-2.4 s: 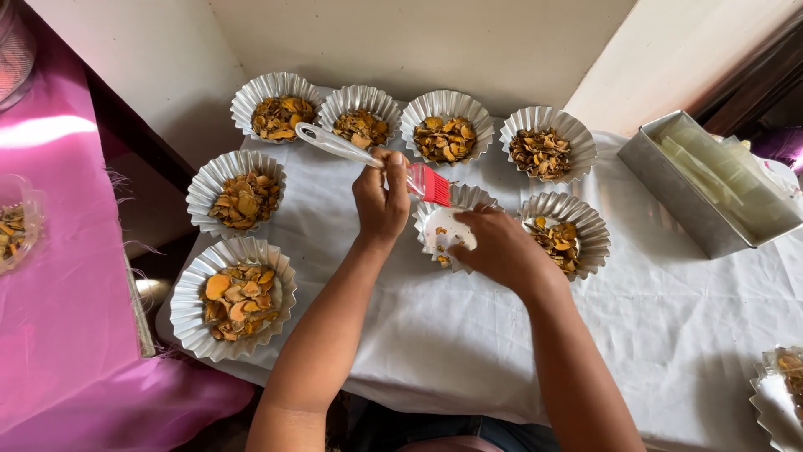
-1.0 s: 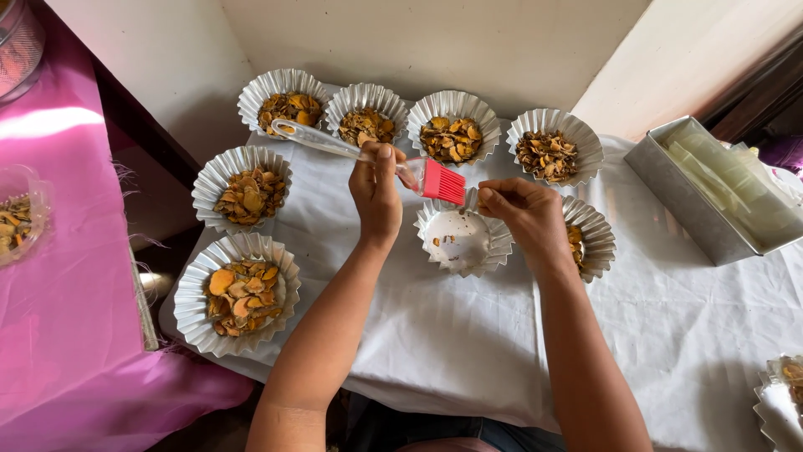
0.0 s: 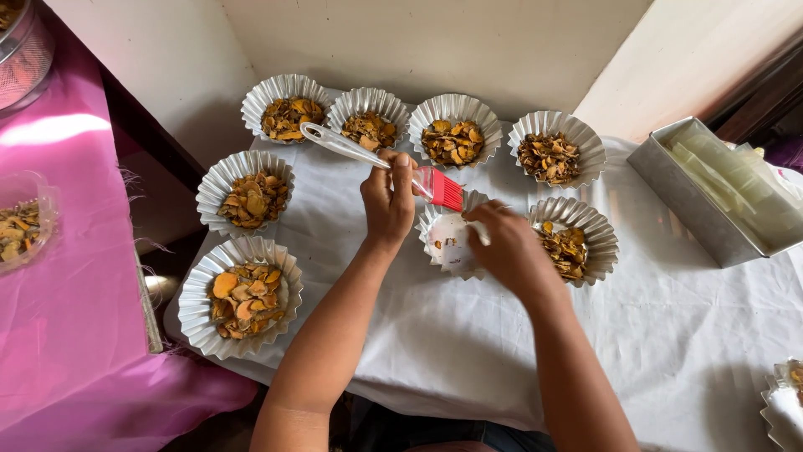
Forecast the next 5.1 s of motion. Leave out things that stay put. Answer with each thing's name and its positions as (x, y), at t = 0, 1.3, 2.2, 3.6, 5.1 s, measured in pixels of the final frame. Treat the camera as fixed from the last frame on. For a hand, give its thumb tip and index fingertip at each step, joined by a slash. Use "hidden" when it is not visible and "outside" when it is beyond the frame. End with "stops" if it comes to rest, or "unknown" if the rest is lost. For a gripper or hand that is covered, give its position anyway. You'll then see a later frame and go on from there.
red silicone brush with clear handle: (384, 164) (374, 164) (406, 163) (431, 130) (288, 279)
left hand: (402, 158)/(414, 170) (390, 155)/(407, 168) (393, 151)/(404, 150) (386, 130)/(403, 117) (215, 238)/(242, 209)
right hand: (469, 229)/(462, 221) (470, 206)/(475, 201) (556, 207)/(547, 199) (538, 200)/(541, 197) (551, 199)/(553, 193)

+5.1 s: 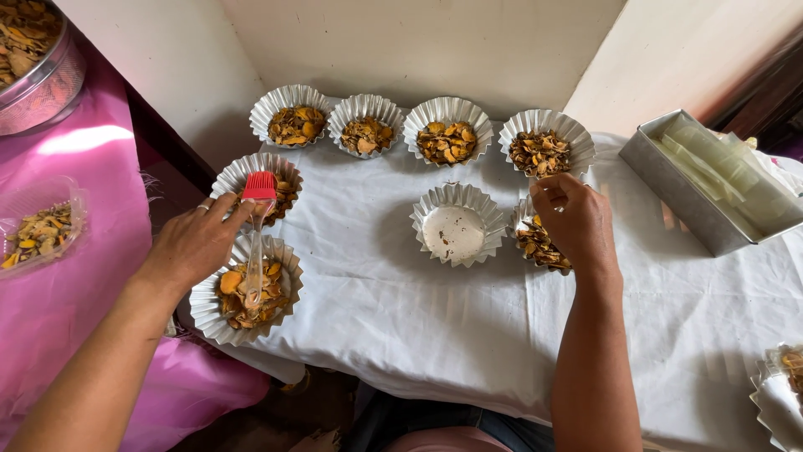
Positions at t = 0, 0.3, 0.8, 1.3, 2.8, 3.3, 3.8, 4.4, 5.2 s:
red silicone brush with clear handle: (257, 236) (304, 209) stops
small fluted tin of dried slices: (548, 235) (552, 231) (608, 248) stops
large fluted tin of dried slices: (247, 289) (247, 289) (249, 287) (260, 289) (363, 208) stops
medium fluted tin of dried slices: (258, 190) (258, 190) (258, 190) (258, 190) (258, 190) (249, 192) (276, 181) stops
small clear plastic bag: hidden hidden hidden hidden hidden hidden hidden (725, 169) (605, 196)
left hand: (222, 234)/(248, 207) (212, 223)/(229, 193) (193, 276)/(195, 270) (224, 296)/(217, 274) (262, 240)/(283, 237) (234, 202)/(194, 191) (307, 217)/(295, 188) (370, 251)/(366, 233) (421, 235)/(426, 222)
right hand: (534, 191)/(536, 186) (572, 197)/(584, 179) (660, 248)/(650, 225) (631, 191)/(651, 172) (576, 183)/(580, 175) (561, 190)/(563, 182) (603, 183)/(605, 172) (683, 185)/(688, 172) unknown

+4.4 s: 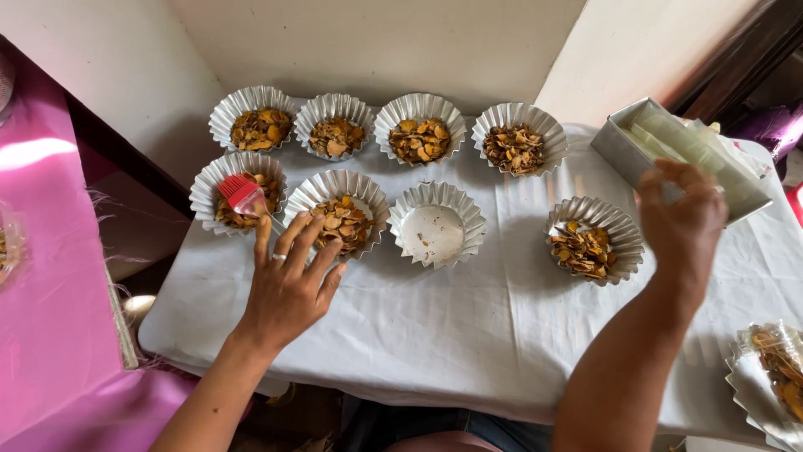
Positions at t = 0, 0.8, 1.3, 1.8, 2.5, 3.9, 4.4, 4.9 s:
empty fluted metal tin: (437, 225) (437, 225) (437, 225) (437, 225) (441, 236) (208, 296) stops
small fluted tin of dried slices: (593, 240) (593, 240) (593, 240) (593, 240) (593, 240) (593, 240) (544, 226) (452, 200)
small clear plastic bag: (696, 157) (581, 191) (507, 212) (495, 228) (578, 192) (724, 183) (656, 181) (518, 196)
left hand: (344, 262)/(339, 243) (396, 244)/(400, 230) (481, 222)/(470, 180) (494, 249)/(483, 203) (453, 280)/(451, 288) (492, 301)/(499, 310) (530, 254)/(538, 258) (443, 235)/(447, 226)

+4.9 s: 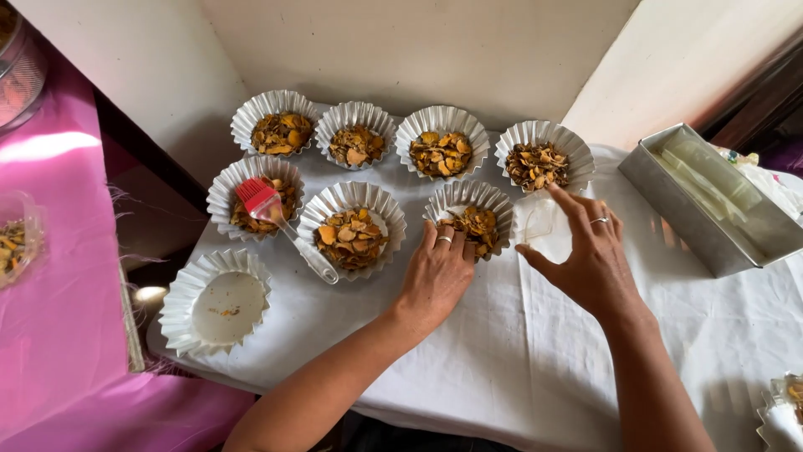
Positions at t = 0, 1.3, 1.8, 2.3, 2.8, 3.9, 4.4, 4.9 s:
small clear plastic bag: (540, 222) (522, 193) (511, 178) (513, 185) (507, 193) (505, 193) (525, 179) (527, 196)
handful of dried orange slices: hidden hidden (482, 166) (484, 183) (481, 181) (492, 194) (531, 194) (533, 204)
left hand: (457, 255)/(462, 245) (466, 216)/(465, 213) (485, 177)/(471, 182) (486, 194)/(475, 190) (490, 195)/(470, 195) (473, 169)/(491, 158) (469, 166)/(483, 135) (473, 232)/(473, 216)
right hand: (525, 253)/(551, 183) (517, 232)/(514, 162) (503, 211)/(507, 138) (509, 221)/(505, 146) (502, 232)/(496, 158) (494, 229)/(497, 152) (509, 214)/(519, 140) (510, 229)/(520, 158)

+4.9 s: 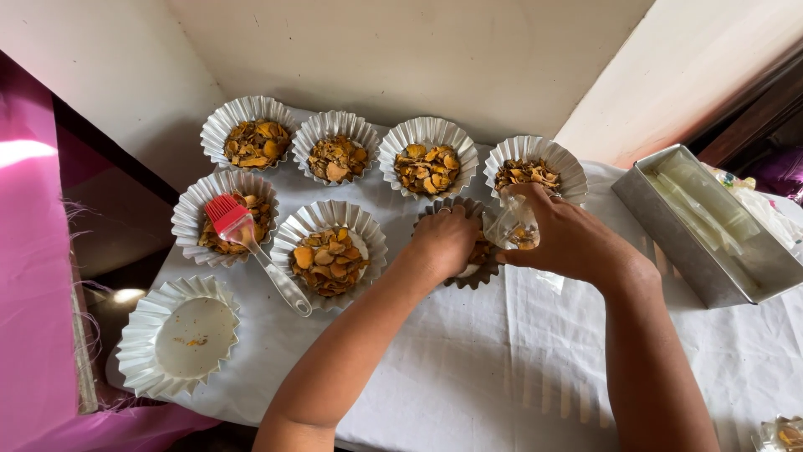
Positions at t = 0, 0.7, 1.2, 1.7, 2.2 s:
small clear plastic bag: (516, 227) (498, 232) stops
handful of dried orange slices: (474, 246) (471, 213) (469, 211) (470, 219) (478, 221)
left hand: (461, 254)/(461, 237) (477, 230)/(465, 217) (477, 216)/(476, 205) (464, 217)/(477, 196) (472, 200)/(489, 188)
right hand: (497, 263)/(509, 185) (493, 269)/(493, 187) stops

